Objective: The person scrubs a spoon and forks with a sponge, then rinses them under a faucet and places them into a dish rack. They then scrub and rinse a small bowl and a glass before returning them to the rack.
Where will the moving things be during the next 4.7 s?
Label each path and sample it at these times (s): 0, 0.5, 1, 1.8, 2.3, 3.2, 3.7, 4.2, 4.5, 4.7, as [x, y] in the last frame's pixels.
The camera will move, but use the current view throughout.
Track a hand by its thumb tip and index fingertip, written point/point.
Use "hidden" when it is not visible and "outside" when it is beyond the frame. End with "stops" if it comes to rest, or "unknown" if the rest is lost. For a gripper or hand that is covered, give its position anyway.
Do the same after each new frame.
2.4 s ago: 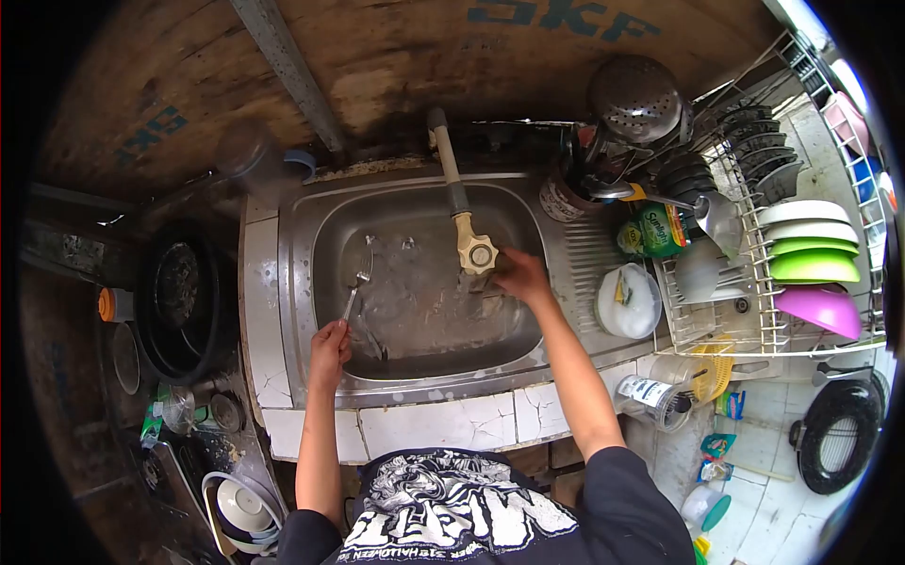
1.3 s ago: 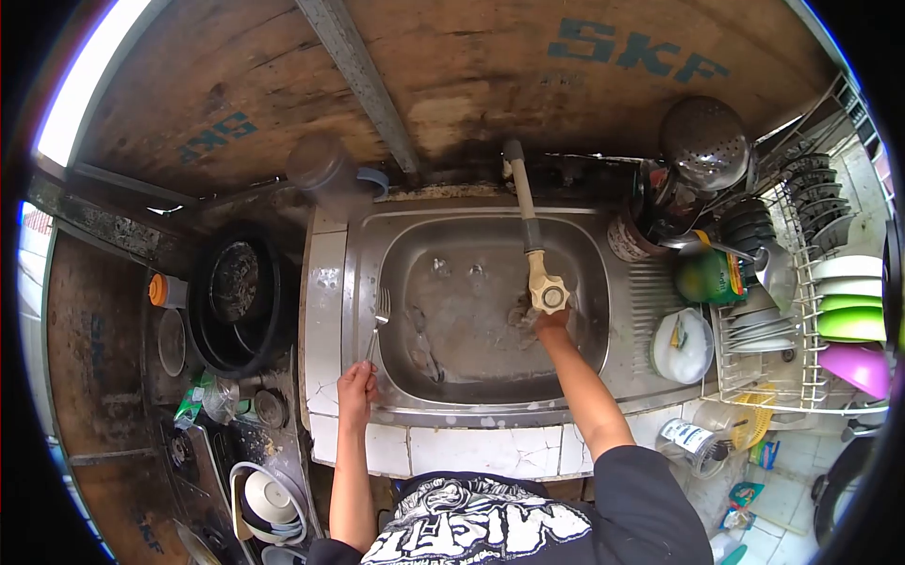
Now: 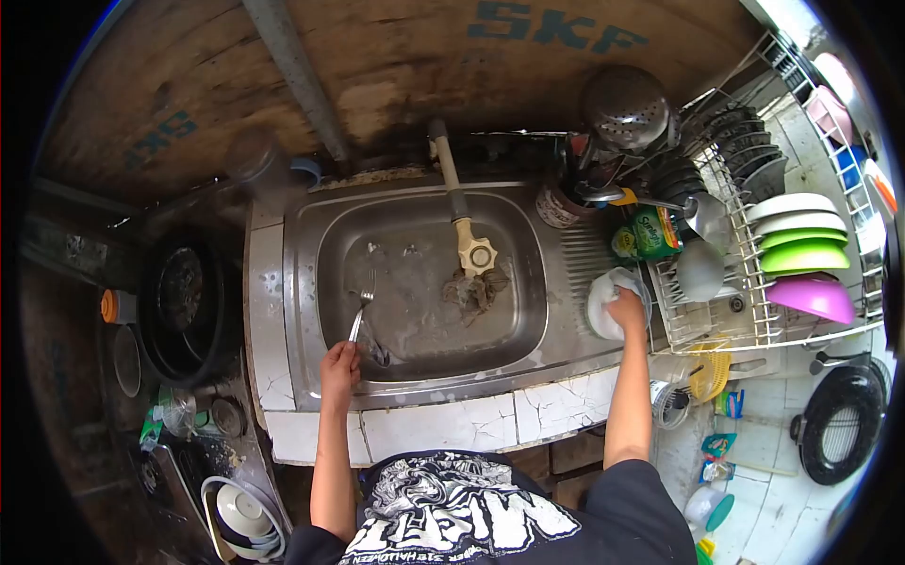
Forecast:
metal fork: [361, 311] [325, 321] [315, 321] [307, 323] [309, 322] [321, 323] [319, 326] [327, 324] [315, 328] [306, 328]
yellow soapy sponge: [612, 294] [499, 308] [354, 252] [404, 243] [370, 226] [622, 289] [618, 294] [575, 285] [401, 237] [411, 207]
left hand: [350, 343]/[359, 349] [323, 356]/[333, 359] [315, 357]/[326, 359] [308, 357]/[319, 359] [310, 358]/[321, 360] [320, 359]/[331, 361] [318, 362]/[329, 365] [326, 360]/[336, 363] [317, 362]/[328, 364] [309, 362]/[321, 366]
right hand: [609, 299]/[615, 286] [503, 284]/[485, 287] [328, 258]/[334, 255] [380, 238]/[387, 248] [345, 205]/[345, 221] [615, 297]/[622, 291] [611, 301]/[615, 291] [574, 295]/[561, 260] [397, 254]/[381, 239] [395, 219]/[386, 204]

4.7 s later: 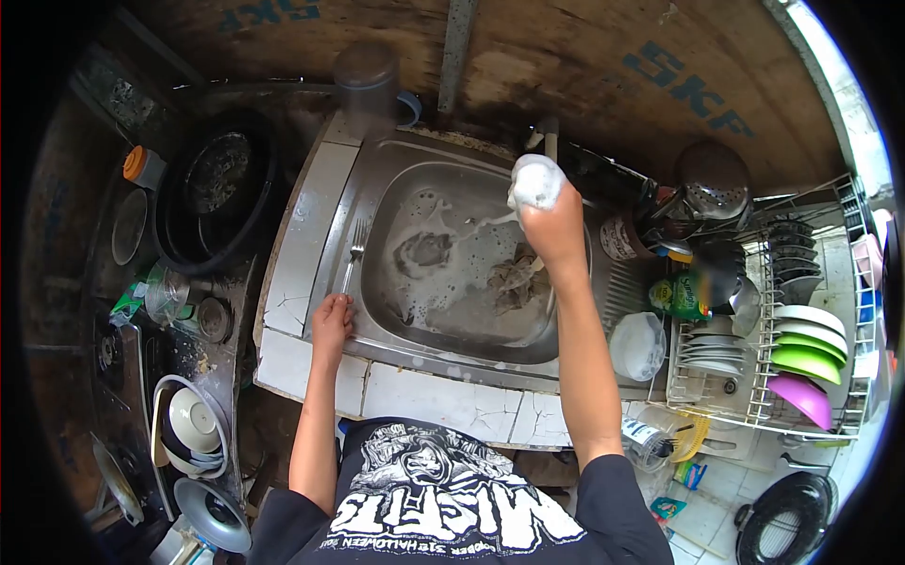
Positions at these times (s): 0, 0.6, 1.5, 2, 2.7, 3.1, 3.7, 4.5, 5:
metal fork: [352, 258] [352, 255] [423, 266] [431, 248] hidden hidden hidden [498, 282] [558, 270]
yellow soapy sponge: [536, 185] [561, 179] [636, 349] stops
left hand: [342, 294]/[352, 302] [341, 290]/[351, 298] [413, 282]/[415, 285] [429, 280]/[433, 287] [415, 289]/[411, 261] [417, 292]/[408, 269] [415, 292]/[411, 279] [483, 293]/[482, 303] [535, 269]/[528, 275]
right hand: [523, 189]/[519, 172] [544, 162]/[540, 164] [472, 286]/[468, 273] [436, 251]/[430, 244] [446, 248]/[441, 227] [459, 262]/[454, 241] [467, 255]/[487, 239] [536, 250]/[530, 246] [597, 251]/[586, 246]

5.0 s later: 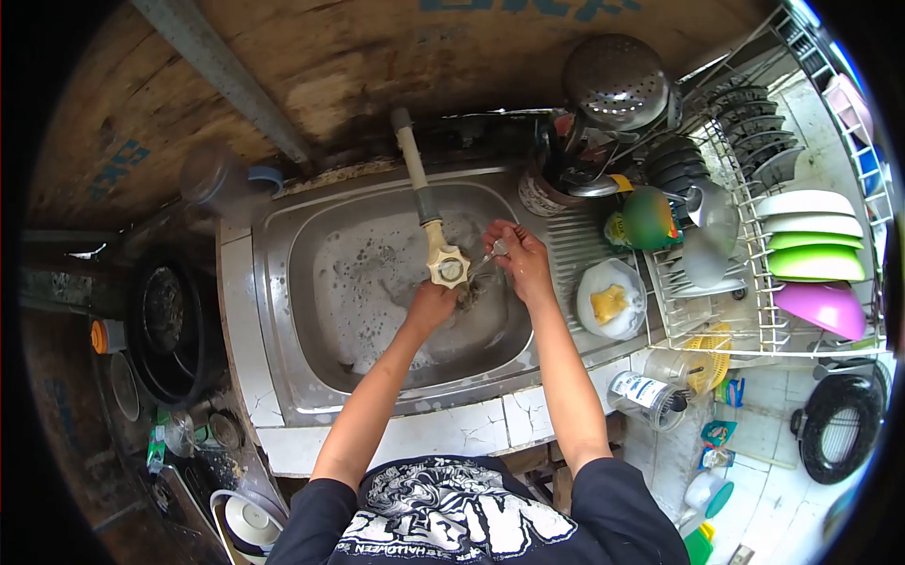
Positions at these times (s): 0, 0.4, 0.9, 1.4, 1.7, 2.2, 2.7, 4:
metal fork: [478, 266] [419, 306] [444, 292] [481, 268] [500, 294] [635, 359] [717, 441] hidden
left hand: [454, 275]/[453, 282] [409, 327]/[406, 344] [434, 307]/[439, 308] [437, 282]/[442, 277] [389, 309]/[395, 304] [340, 343]/[342, 335] [346, 339]/[347, 335] [328, 338]/[330, 335]
right hand: [507, 229]/[496, 227] [425, 273]/[421, 274] [465, 249]/[453, 251] [525, 240]/[510, 238] [547, 269]/[532, 265] [699, 362]/[694, 348] [761, 448]/[763, 435] [727, 399]/[734, 380]

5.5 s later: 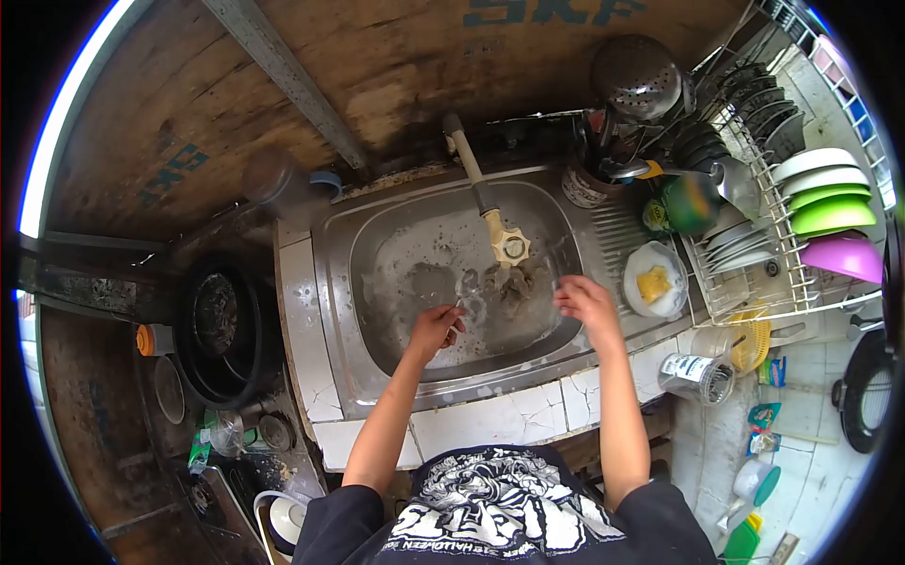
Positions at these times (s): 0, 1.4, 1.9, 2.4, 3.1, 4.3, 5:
metal spoon: [461, 298] [492, 278] [483, 284] [622, 258] [745, 381] hidden hidden
metal spoon: hidden hidden hidden hidden hidden [480, 279] [498, 285]
left hand: [457, 311]/[464, 314] [477, 296]/[483, 303] [463, 303]/[469, 308] [508, 274]/[508, 276] [414, 308]/[418, 297] [469, 274]/[469, 274] [475, 297]/[482, 296]
right hand: [570, 285]/[562, 281] [522, 253]/[519, 242] [534, 262]/[522, 254] [667, 269]/[663, 256] [768, 401]/[769, 387] [538, 315]/[543, 303] [514, 252]/[514, 239]

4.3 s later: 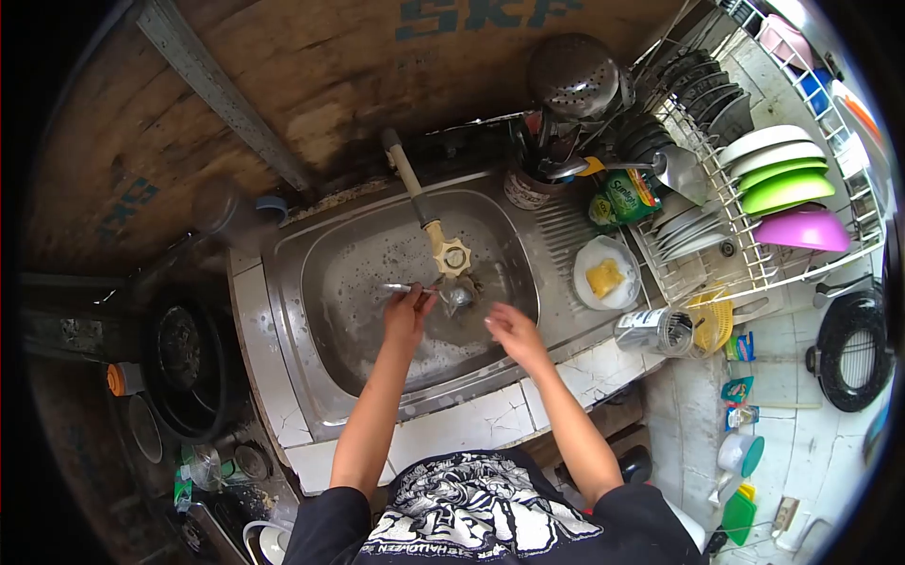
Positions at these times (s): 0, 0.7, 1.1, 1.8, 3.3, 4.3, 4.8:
metal spoon: [428, 291] [447, 295] [468, 263] [430, 301] [685, 334] hidden hidden
metal spoon: hidden hidden hidden hidden hidden [429, 316] [468, 271]
left hand: [417, 287]/[417, 286] [425, 309]/[432, 308] [462, 287]/[467, 290] [418, 332]/[425, 335] [401, 317]/[391, 313] [421, 327]/[422, 324] [456, 289]/[460, 289]
right hand: [489, 321]/[494, 308] [460, 260]/[459, 247] [478, 235]/[476, 227] [442, 274]/[444, 271] [705, 332]/[713, 316] [436, 289]/[431, 286] [481, 245]/[474, 241]

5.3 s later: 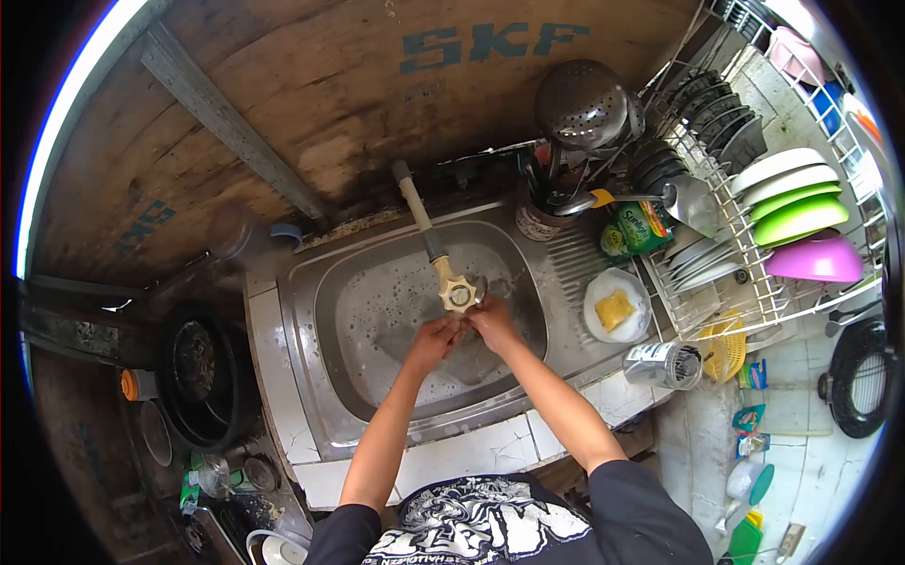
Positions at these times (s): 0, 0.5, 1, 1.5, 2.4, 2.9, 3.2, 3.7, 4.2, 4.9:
metal spoon: [468, 315] [442, 337] [428, 352] [425, 332] [581, 275] [715, 369] [708, 368] hidden hidden hidden
left hand: [459, 324]/[466, 332] [437, 354]/[445, 361] [418, 373]/[427, 376] [405, 352]/[417, 351] [385, 337]/[395, 338] [377, 338]/[367, 324] [390, 332]/[383, 313] [379, 317]/[378, 310] [450, 371]/[457, 365] [463, 319]/[462, 320]
right hand: [469, 296]/[465, 299] [447, 313]/[442, 313] [446, 320]/[432, 323] [457, 303]/[450, 287] [649, 251]/[646, 234] [751, 381]/[755, 369] [734, 375]/[738, 366] [737, 368]/[747, 344] [486, 365]/[483, 352] [481, 333]/[484, 336]

